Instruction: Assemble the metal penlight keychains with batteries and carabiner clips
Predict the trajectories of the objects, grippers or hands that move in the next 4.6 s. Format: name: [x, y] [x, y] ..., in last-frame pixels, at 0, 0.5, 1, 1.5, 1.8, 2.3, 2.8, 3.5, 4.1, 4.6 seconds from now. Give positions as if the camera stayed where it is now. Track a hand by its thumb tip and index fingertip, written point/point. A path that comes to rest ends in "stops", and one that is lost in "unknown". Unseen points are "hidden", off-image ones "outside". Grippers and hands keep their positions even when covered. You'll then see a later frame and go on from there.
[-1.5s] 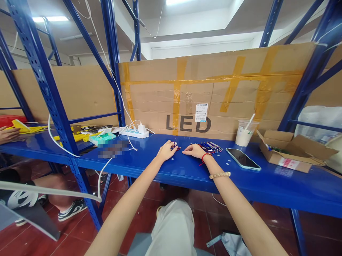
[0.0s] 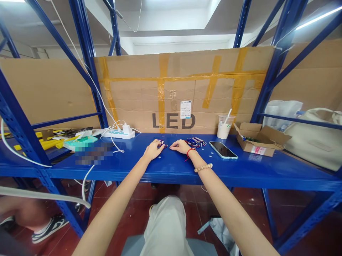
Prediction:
metal penlight body: [161, 143] [164, 144] [163, 144] [163, 144] [163, 144] [163, 145] [148, 138] [160, 141] [162, 141] [163, 144]
left hand: [164, 144]/[162, 148] [165, 145]/[166, 146] [164, 145]/[165, 146] [164, 145]/[165, 147] [164, 145]/[165, 147] [165, 146]/[166, 147] [150, 138]/[150, 139] [161, 141]/[161, 144] [164, 142]/[164, 143] [165, 144]/[165, 145]
right hand: [170, 148]/[169, 149] [167, 142]/[166, 142] [166, 143]/[165, 143] [165, 143]/[165, 143] [165, 144]/[165, 145] [165, 146]/[165, 146] [170, 144]/[168, 142] [170, 146]/[168, 144] [170, 147]/[170, 148] [168, 144]/[168, 144]

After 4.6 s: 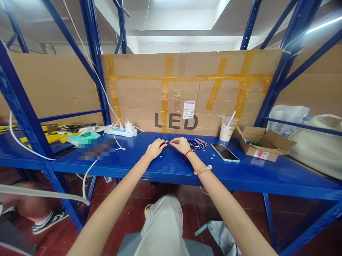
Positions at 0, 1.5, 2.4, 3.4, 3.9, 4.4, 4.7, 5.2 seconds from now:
metal penlight body: [165, 143] [165, 143] [155, 138] [163, 140] [163, 140] [164, 142] [164, 142] [156, 136]
left hand: [166, 144]/[167, 144] [166, 144]/[167, 144] [155, 138]/[156, 139] [164, 142]/[165, 142] [163, 142]/[166, 141] [165, 143]/[167, 142] [165, 143]/[166, 143] [157, 137]/[158, 136]
right hand: [170, 143]/[170, 143] [168, 142]/[167, 142] [163, 151]/[158, 151] [163, 152]/[163, 151] [167, 147]/[167, 147] [167, 140]/[166, 141] [166, 141]/[166, 141] [180, 131]/[179, 131]

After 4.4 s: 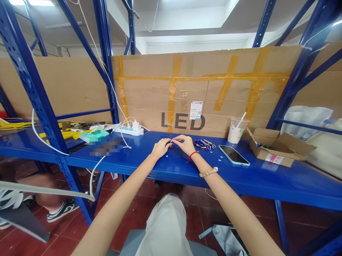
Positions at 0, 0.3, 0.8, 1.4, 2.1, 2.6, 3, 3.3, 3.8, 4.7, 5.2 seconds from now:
metal penlight body: [170, 142] [170, 142] [163, 135] [159, 134] [159, 134] [158, 137] [165, 139] [158, 137] [153, 137] [162, 135] [173, 140]
left hand: [171, 143]/[173, 142] [171, 143]/[173, 142] [163, 136]/[164, 136] [159, 134]/[161, 136] [160, 134]/[162, 136] [160, 136]/[162, 139] [166, 141]/[167, 141] [160, 141]/[160, 140] [157, 141]/[156, 139] [165, 134]/[166, 138] [174, 141]/[175, 143]
right hand: [173, 140]/[173, 140] [173, 140]/[172, 141] [187, 131]/[186, 131] [187, 141]/[185, 138] [182, 145]/[181, 143] [183, 145]/[181, 145] [183, 145]/[180, 145] [183, 144]/[181, 144] [185, 137]/[184, 138] [183, 132]/[182, 134] [175, 139]/[174, 139]

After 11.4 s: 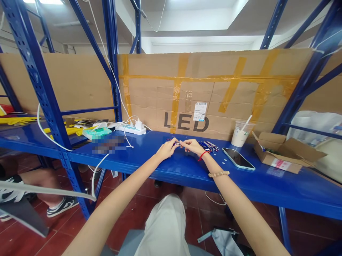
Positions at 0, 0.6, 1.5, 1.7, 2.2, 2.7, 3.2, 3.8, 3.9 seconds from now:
metal penlight body: [177, 143] [177, 141] [176, 144] [177, 144] [178, 143] [178, 144] [177, 145] [167, 135] [165, 135]
left hand: [178, 144]/[180, 144] [177, 142]/[179, 142] [178, 145]/[180, 144] [177, 144]/[181, 142] [178, 143]/[180, 142] [179, 145]/[181, 146] [178, 146]/[180, 146] [169, 136]/[171, 136] [167, 134]/[168, 135]
right hand: [179, 141]/[181, 148] [180, 143]/[179, 141] [178, 143]/[180, 148] [178, 143]/[179, 147] [179, 144]/[180, 143] [179, 144]/[180, 144] [178, 144]/[179, 146] [182, 140]/[183, 142] [182, 145]/[182, 146]

